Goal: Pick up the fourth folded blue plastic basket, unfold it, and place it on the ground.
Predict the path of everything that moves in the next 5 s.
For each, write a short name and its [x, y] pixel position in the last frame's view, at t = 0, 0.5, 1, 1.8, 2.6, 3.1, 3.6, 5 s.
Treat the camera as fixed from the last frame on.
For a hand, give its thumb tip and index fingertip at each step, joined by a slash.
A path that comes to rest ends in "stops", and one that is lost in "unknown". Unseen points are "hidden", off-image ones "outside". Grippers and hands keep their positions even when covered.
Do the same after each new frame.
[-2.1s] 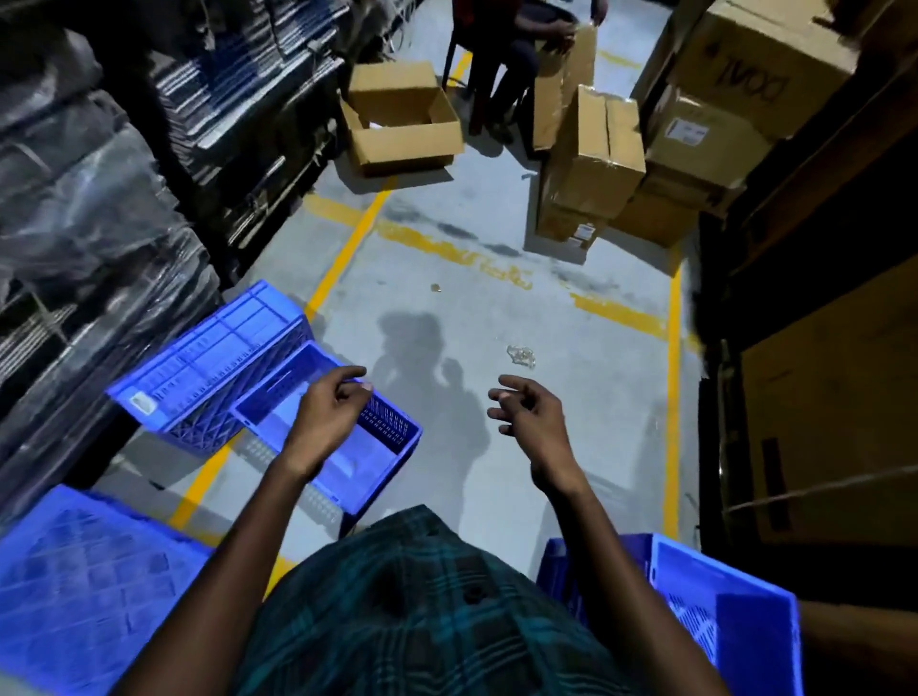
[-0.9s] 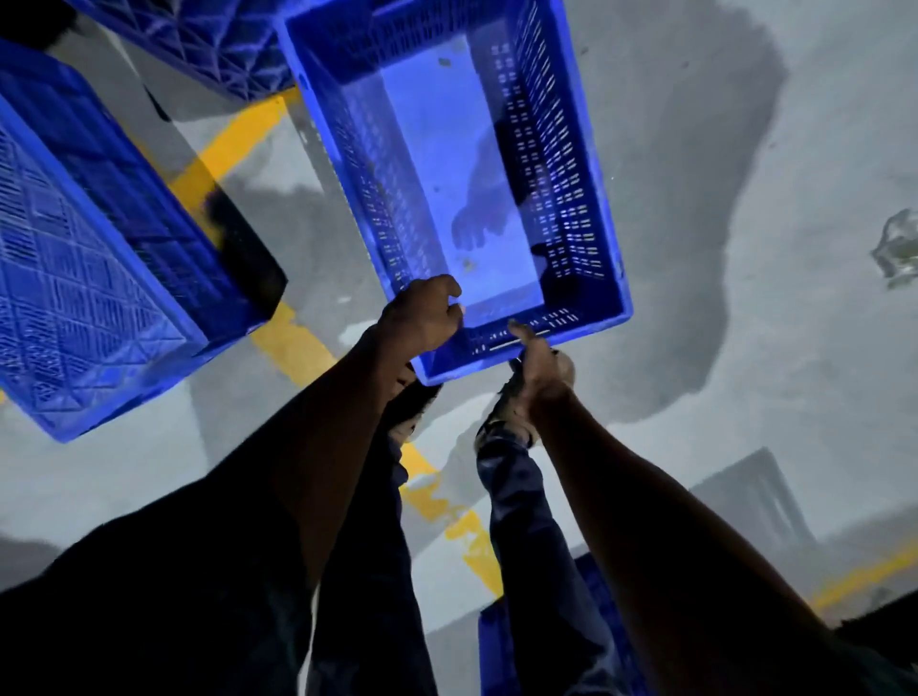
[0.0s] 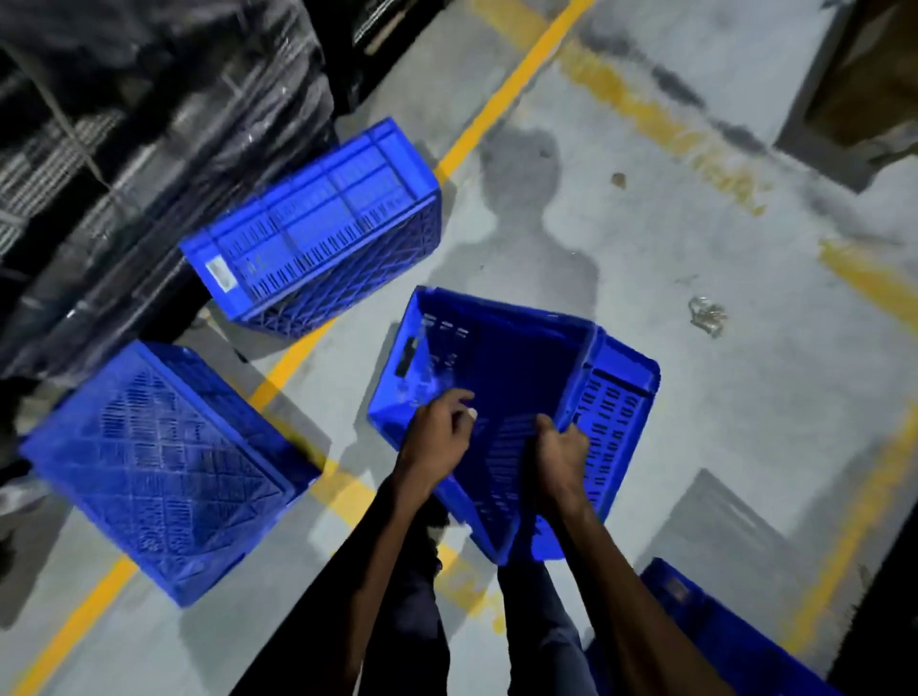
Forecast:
blue plastic basket with solid bottom: [514, 416] [623, 669] outside outside outside outside outside outside
left hand: [467, 412]/[470, 397] outside outside outside outside outside outside outside
right hand: [533, 418]/[538, 432] outside unknown

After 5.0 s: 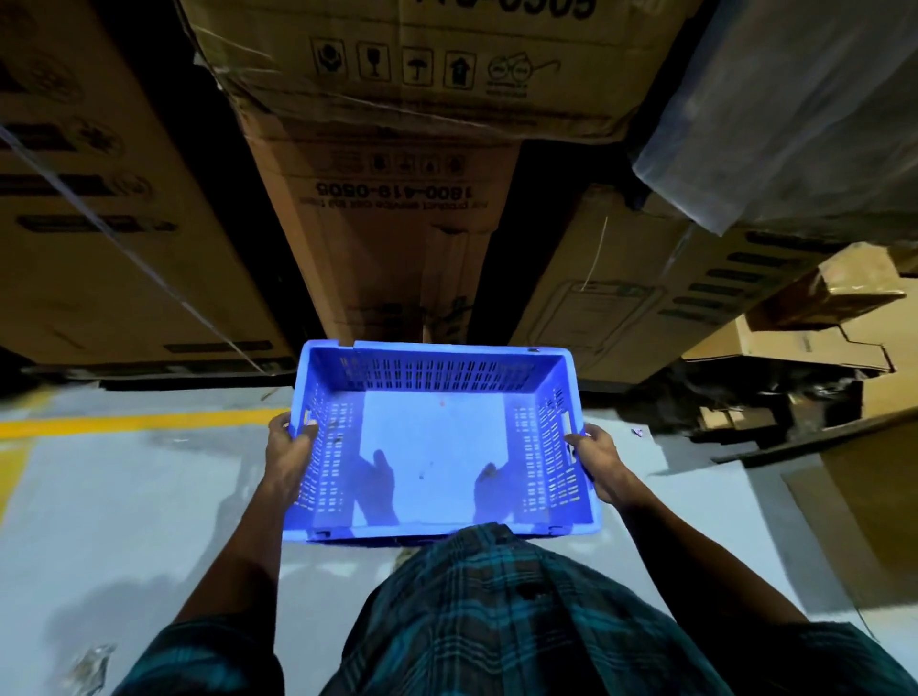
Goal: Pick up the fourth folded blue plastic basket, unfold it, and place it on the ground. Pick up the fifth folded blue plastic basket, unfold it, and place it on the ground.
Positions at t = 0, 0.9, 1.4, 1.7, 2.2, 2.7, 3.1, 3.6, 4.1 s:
blue plastic basket with solid bottom: [438, 442] [433, 440] [432, 434] [420, 421] [431, 397] stops
left hand: [315, 424]/[299, 419] [313, 456]/[298, 441] [321, 517]/[274, 488] [367, 538]/[322, 520] outside outside unknown
right hand: [565, 439]/[567, 435] [568, 490]/[596, 447] [548, 522]/[595, 494] [548, 523]/[578, 482] outside/[460, 689] outside outside outside outside

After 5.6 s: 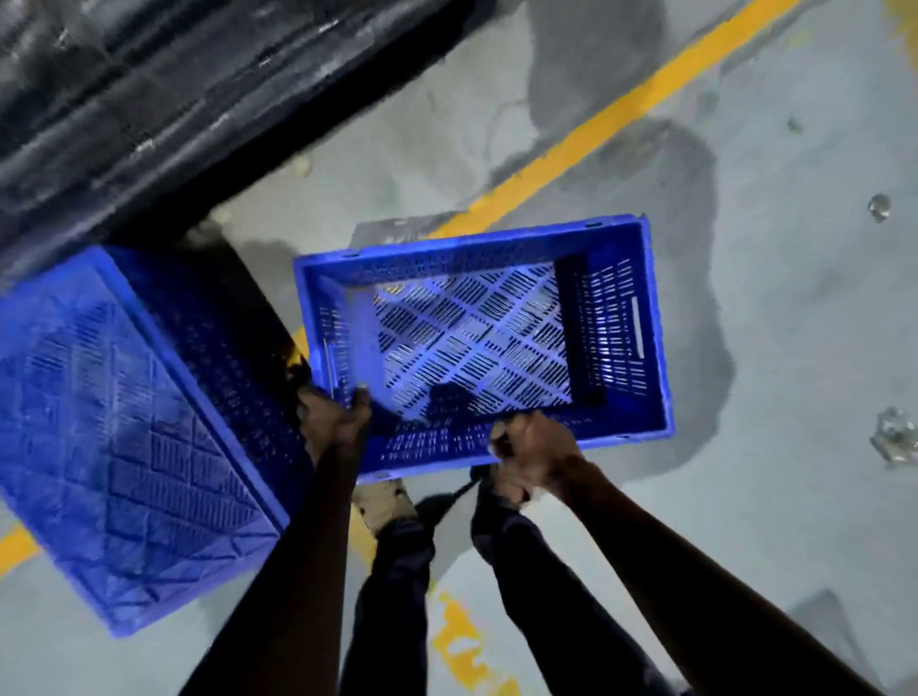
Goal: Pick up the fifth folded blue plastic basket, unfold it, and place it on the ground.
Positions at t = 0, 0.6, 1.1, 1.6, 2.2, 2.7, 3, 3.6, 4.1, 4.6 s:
blue plastic basket with lattice bottom: [485, 344] [478, 356] [493, 360] [486, 420] outside outside outside outside outside outside
left hand: [368, 391]/[319, 401] [360, 343]/[303, 348] [362, 342]/[304, 348] outside unknown
right hand: [499, 445]/[504, 446] [604, 317]/[647, 297] [649, 337]/[701, 336] outside unknown

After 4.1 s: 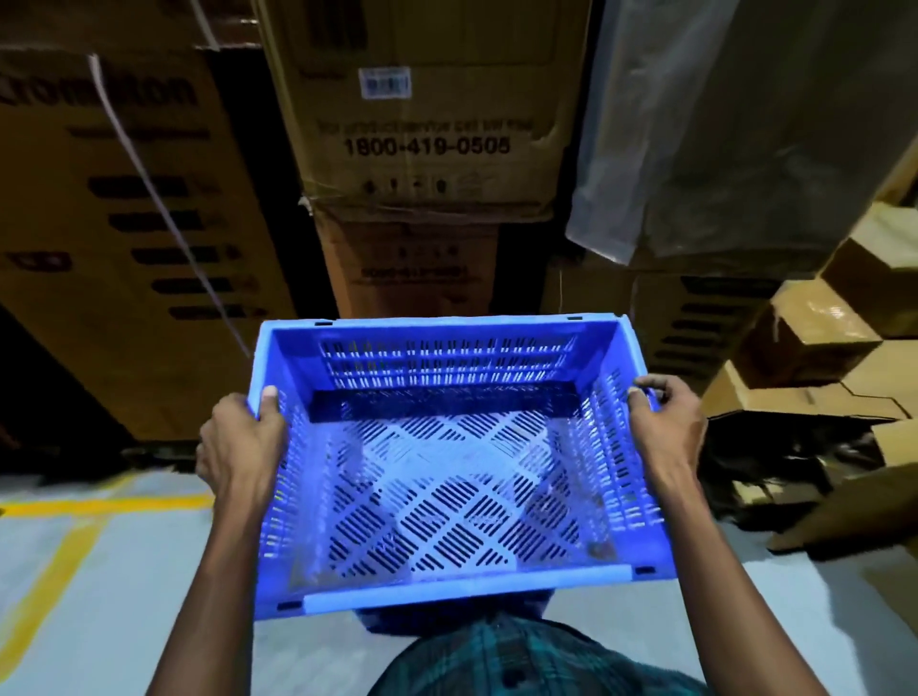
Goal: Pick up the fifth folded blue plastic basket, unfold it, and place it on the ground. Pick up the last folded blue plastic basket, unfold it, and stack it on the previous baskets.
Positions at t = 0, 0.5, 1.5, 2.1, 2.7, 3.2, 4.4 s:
blue plastic basket with lattice bottom: [456, 462] [471, 438] [459, 439] [464, 442] [456, 444] [456, 444] hidden
left hand: [264, 391]/[249, 408] [319, 350]/[312, 363] [313, 373]/[305, 371] [368, 412]/[356, 393] [467, 516]/[490, 472] outside outside
right hand: [637, 390]/[637, 385] [587, 376]/[587, 361] [581, 397]/[581, 372] [562, 449]/[589, 446] [594, 656]/[633, 622] outside outside

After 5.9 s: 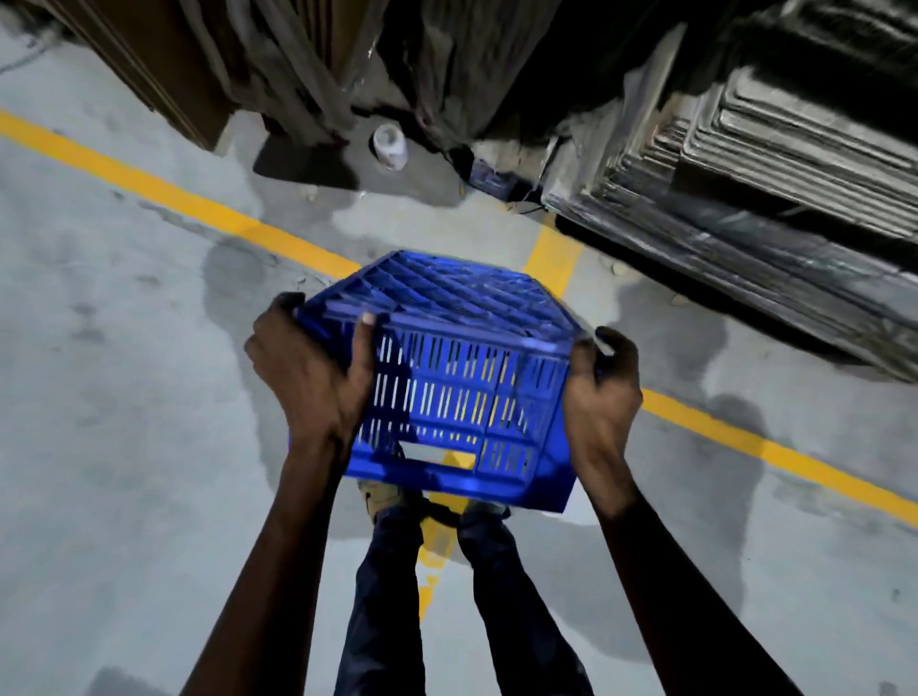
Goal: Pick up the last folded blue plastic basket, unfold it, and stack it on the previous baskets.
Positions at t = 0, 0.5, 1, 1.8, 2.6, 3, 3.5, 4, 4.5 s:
blue plastic basket with lattice bottom: [442, 373] [476, 242] [480, 247] [370, 553] hidden hidden hidden hidden hidden
left hand: [361, 313]/[299, 302] [436, 310]/[407, 276] [397, 344]/[361, 307] outside/[61, 654] outside outside outside unknown
right hand: [587, 337]/[595, 334] [547, 307]/[590, 274] [483, 337]/[492, 306] [373, 657]/[426, 577] unknown

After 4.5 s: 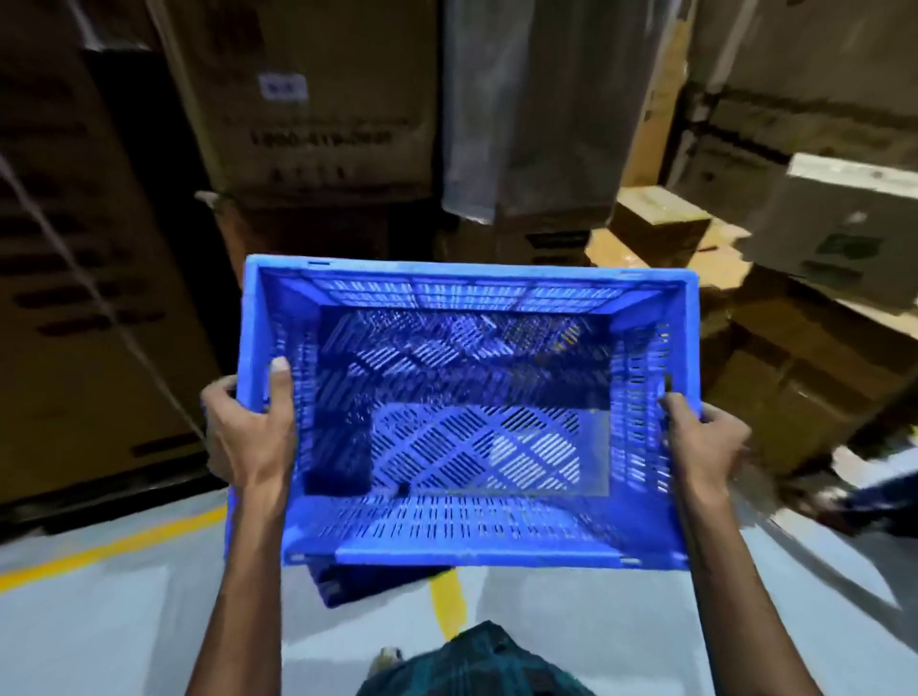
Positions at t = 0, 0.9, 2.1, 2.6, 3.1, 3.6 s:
blue plastic basket with lattice bottom: [466, 413] [328, 251] [357, 269] [357, 275] [367, 276] [368, 279]
left hand: [272, 362]/[237, 380] [182, 209]/[141, 231] [212, 252]/[188, 238] [211, 252]/[186, 238] [229, 259]/[206, 247] [231, 248]/[204, 239]
right hand: [668, 395]/[664, 424] [468, 195]/[482, 213] [464, 227]/[475, 227] [463, 229]/[478, 228] [482, 228]/[496, 231] [477, 229]/[496, 232]

